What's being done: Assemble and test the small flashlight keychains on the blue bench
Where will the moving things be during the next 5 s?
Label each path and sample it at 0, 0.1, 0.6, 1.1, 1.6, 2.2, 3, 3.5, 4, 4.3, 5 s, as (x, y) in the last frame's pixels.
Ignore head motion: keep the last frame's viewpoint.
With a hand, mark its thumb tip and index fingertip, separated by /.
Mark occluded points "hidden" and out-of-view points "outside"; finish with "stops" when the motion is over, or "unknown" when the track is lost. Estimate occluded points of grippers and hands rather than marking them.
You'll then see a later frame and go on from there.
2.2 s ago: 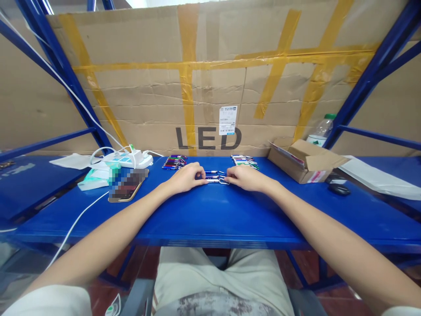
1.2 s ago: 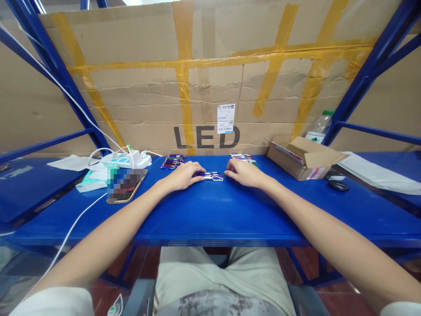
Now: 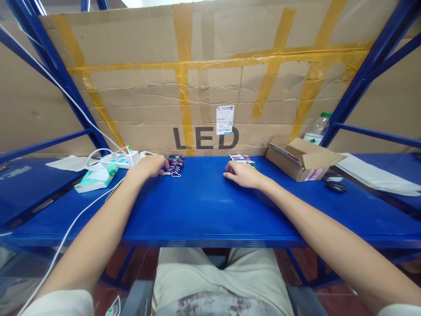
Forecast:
green flashlight keychain: hidden hidden hidden (238, 163) (238, 165) (229, 175) (220, 183) (220, 182) (221, 183) (220, 182) (222, 173)
left hand: (162, 173)/(167, 169) (163, 173)/(168, 169) (181, 164)/(183, 162) (206, 181)/(209, 177) (204, 180)/(208, 176) (205, 181)/(208, 176) (205, 182)/(207, 178) (204, 183)/(206, 179) (201, 178)/(206, 179) (198, 175)/(205, 179) (200, 175)/(204, 175)
right hand: (225, 174)/(227, 173) (225, 173)/(227, 172) (236, 163)/(236, 164) (245, 163)/(243, 163) (240, 166)/(240, 165) (228, 176)/(230, 176) (220, 184)/(221, 184) (221, 186)/(222, 182) (227, 172)/(225, 176) (220, 183)/(221, 182) (222, 174)/(223, 175)

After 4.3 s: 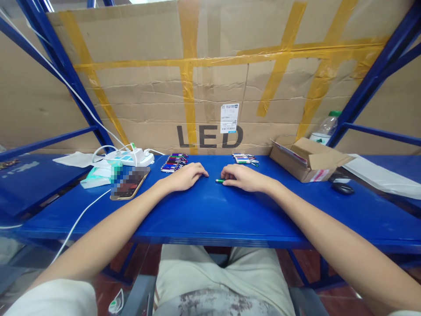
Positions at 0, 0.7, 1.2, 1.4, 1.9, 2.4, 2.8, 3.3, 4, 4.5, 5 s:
green flashlight keychain: (223, 181) (225, 171) (223, 168) (223, 171) stops
left hand: (201, 174)/(208, 178) (203, 173)/(207, 174) (201, 152)/(205, 160) (198, 148)/(206, 158) (202, 152)/(207, 159) (203, 152)/(207, 159) (201, 152)/(206, 158) (190, 142)/(204, 153) (185, 141)/(204, 153) stops
right hand: (223, 182)/(224, 181) (225, 173)/(226, 174) (225, 167)/(222, 169) (223, 171)/(219, 172) (224, 172)/(220, 173) (225, 172)/(223, 174) (225, 173)/(222, 175) (223, 174)/(221, 175) stops

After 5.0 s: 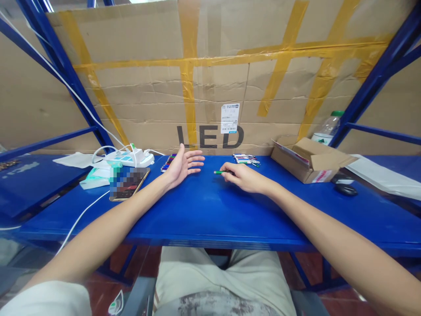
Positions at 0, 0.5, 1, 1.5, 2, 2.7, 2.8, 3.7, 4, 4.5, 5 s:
green flashlight keychain: (221, 173) (220, 173) (220, 173) (221, 171) (221, 171) (216, 176) (216, 178) (213, 174) (214, 175) (211, 174) (210, 181)
left hand: (183, 142)/(203, 153) (183, 141)/(203, 152) (183, 141)/(203, 153) (184, 141)/(203, 153) (184, 141)/(203, 153) (216, 177)/(213, 180) (215, 176)/(213, 180) (212, 176)/(212, 177) (215, 179)/(215, 178) (211, 174)/(214, 174) (211, 181)/(212, 180)
right hand: (222, 174)/(221, 177) (222, 174)/(221, 177) (222, 174)/(221, 177) (221, 173)/(221, 176) (221, 173)/(221, 176) (218, 179)/(218, 181) (218, 179)/(218, 180) (220, 176)/(218, 176) (220, 173)/(216, 175) (221, 174)/(213, 173) (227, 172)/(222, 172)

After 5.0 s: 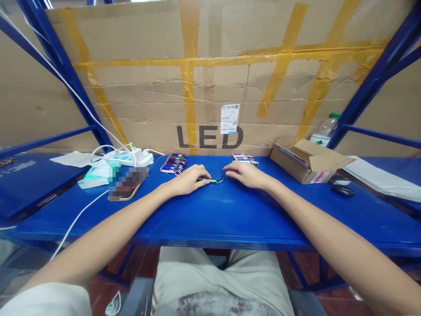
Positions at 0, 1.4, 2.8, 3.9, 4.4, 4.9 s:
green flashlight keychain: hidden (215, 186) (215, 186) (214, 171) (213, 165) (213, 166)
left hand: (211, 181)/(212, 180) (208, 180)/(210, 179) (213, 188)/(213, 185) (214, 173)/(213, 172) (211, 167)/(211, 166) (211, 169)/(212, 167)
right hand: (226, 172)/(222, 172) (216, 186)/(216, 185) (225, 188)/(225, 186) (218, 178)/(216, 175) (222, 169)/(216, 163) (224, 167)/(219, 165)

